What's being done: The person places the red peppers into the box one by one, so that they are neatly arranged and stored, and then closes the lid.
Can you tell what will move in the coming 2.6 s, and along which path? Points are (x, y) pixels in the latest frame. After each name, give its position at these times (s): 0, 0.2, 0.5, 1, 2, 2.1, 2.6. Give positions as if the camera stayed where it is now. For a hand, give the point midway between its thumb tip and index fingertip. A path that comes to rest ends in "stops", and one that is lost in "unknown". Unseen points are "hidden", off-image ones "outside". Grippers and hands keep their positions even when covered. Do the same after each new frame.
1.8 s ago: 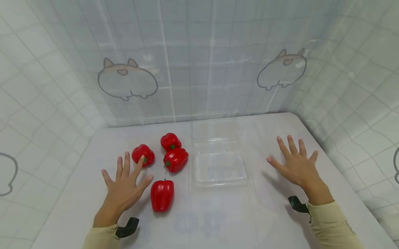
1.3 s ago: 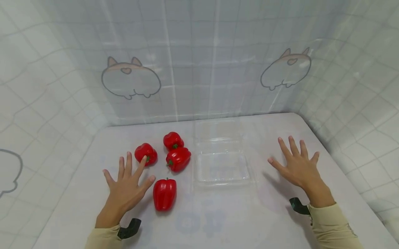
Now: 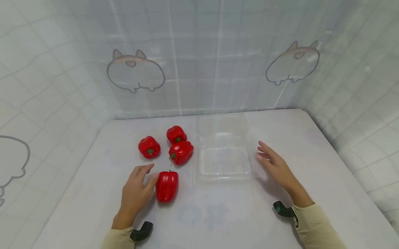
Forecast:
red bell pepper: (167, 187) (167, 187) (167, 187) (167, 186) (166, 164) (169, 161) (178, 151)
left hand: (149, 172) (154, 172) (158, 176) (162, 181) (161, 164) (164, 161) (171, 151)
right hand: (254, 150) (252, 153) (250, 155) (249, 157) (249, 158) stops

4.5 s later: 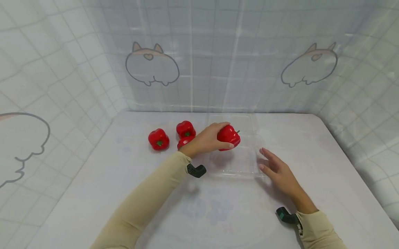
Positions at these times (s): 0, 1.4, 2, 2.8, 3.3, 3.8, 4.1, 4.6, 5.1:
red bell pepper: (227, 137) (243, 143) (243, 145) stops
left hand: (226, 136) (240, 143) (241, 145) (243, 146) (243, 147) (241, 143) (231, 138) (199, 132) (177, 135)

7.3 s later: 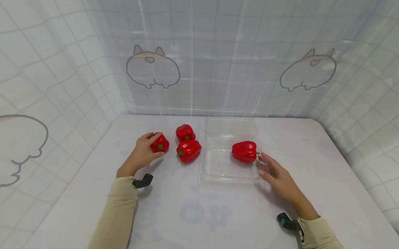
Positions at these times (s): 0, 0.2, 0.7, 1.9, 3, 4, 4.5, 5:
red bell pepper: (159, 143) (160, 144) (159, 143) (155, 135) (162, 134) (166, 136) (175, 133) (187, 135)
left hand: (155, 144) (155, 145) (153, 144) (148, 134) (157, 131) (161, 129) (171, 126) (183, 129)

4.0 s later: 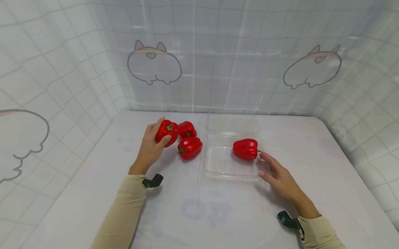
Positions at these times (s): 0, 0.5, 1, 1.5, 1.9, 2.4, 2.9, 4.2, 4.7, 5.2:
red bell pepper: (166, 133) (177, 130) (189, 131) (198, 130) (204, 129) (211, 133) (216, 135) (220, 139) (222, 143) (223, 145)
left hand: (162, 126) (172, 122) (184, 126) (194, 127) (201, 126) (208, 130) (215, 132) (219, 136) (221, 141) (222, 143)

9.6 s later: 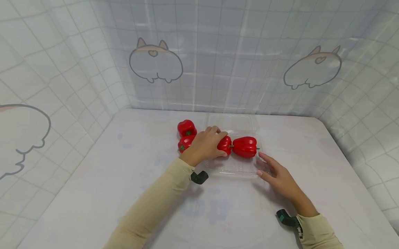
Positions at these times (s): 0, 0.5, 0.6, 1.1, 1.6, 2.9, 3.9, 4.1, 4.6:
red bell pepper: (187, 129) (187, 129) (187, 129) (187, 129) (187, 129) (187, 126) (183, 124) (181, 123) (178, 121)
left hand: (220, 146) (196, 132) (189, 129) (176, 129) (174, 128) (179, 129) (173, 127) (171, 125) (170, 123)

